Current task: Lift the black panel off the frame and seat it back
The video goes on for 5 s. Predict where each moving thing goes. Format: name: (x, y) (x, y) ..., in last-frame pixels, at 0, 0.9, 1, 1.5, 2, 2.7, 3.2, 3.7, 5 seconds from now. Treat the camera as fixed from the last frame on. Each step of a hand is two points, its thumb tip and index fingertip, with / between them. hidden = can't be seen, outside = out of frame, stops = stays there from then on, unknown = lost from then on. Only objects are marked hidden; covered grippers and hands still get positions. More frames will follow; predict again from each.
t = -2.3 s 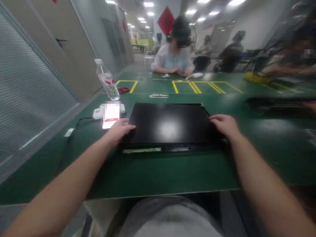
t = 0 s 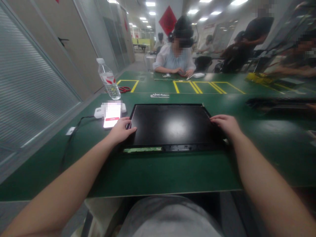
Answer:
left hand: (136, 128)/(134, 125) (136, 128)/(134, 124) (136, 128)/(134, 124) (137, 128)/(134, 124) (136, 128)/(132, 123) (137, 129)/(134, 124) (137, 129)/(134, 123) (140, 130)/(137, 122) (137, 126)/(136, 118)
right hand: (212, 121)/(210, 120) (212, 121)/(210, 121) (212, 121)/(210, 121) (212, 122)/(210, 121) (212, 121)/(210, 121) (212, 122)/(210, 122) (212, 122)/(210, 122) (212, 122)/(210, 122) (204, 126)/(201, 122)

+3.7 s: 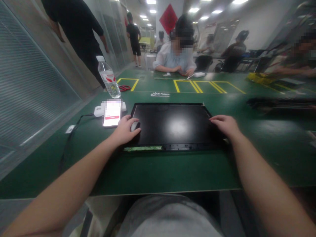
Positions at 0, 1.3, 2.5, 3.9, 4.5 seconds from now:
left hand: (140, 129)/(137, 121) (137, 125)/(136, 117) (132, 122)/(133, 113) (134, 118)/(129, 109) (134, 119)/(137, 113)
right hand: (212, 121)/(210, 121) (204, 125)/(201, 121) (205, 124)/(203, 120) stops

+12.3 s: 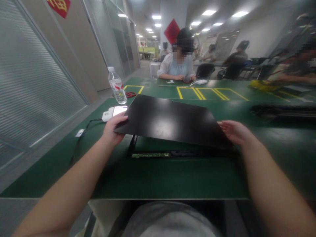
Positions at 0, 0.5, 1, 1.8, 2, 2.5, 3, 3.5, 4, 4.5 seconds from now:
glossy black display panel: (171, 121) (169, 119) (172, 123) (173, 125) (174, 125) stops
left hand: (129, 117)/(133, 113) (133, 120)/(134, 112) (138, 125)/(135, 120) (138, 127)/(135, 122) (139, 127)/(136, 122) (142, 130)/(140, 123) (142, 130)/(142, 124) (142, 130)/(142, 124) (143, 131)/(143, 121) (143, 131)/(143, 121)
right hand: (220, 124)/(217, 123) (226, 120)/(219, 120) (225, 120)/(221, 121) (223, 121)/(219, 122) (224, 121)/(220, 122) (222, 123)/(219, 123) (220, 123)/(217, 124) stops

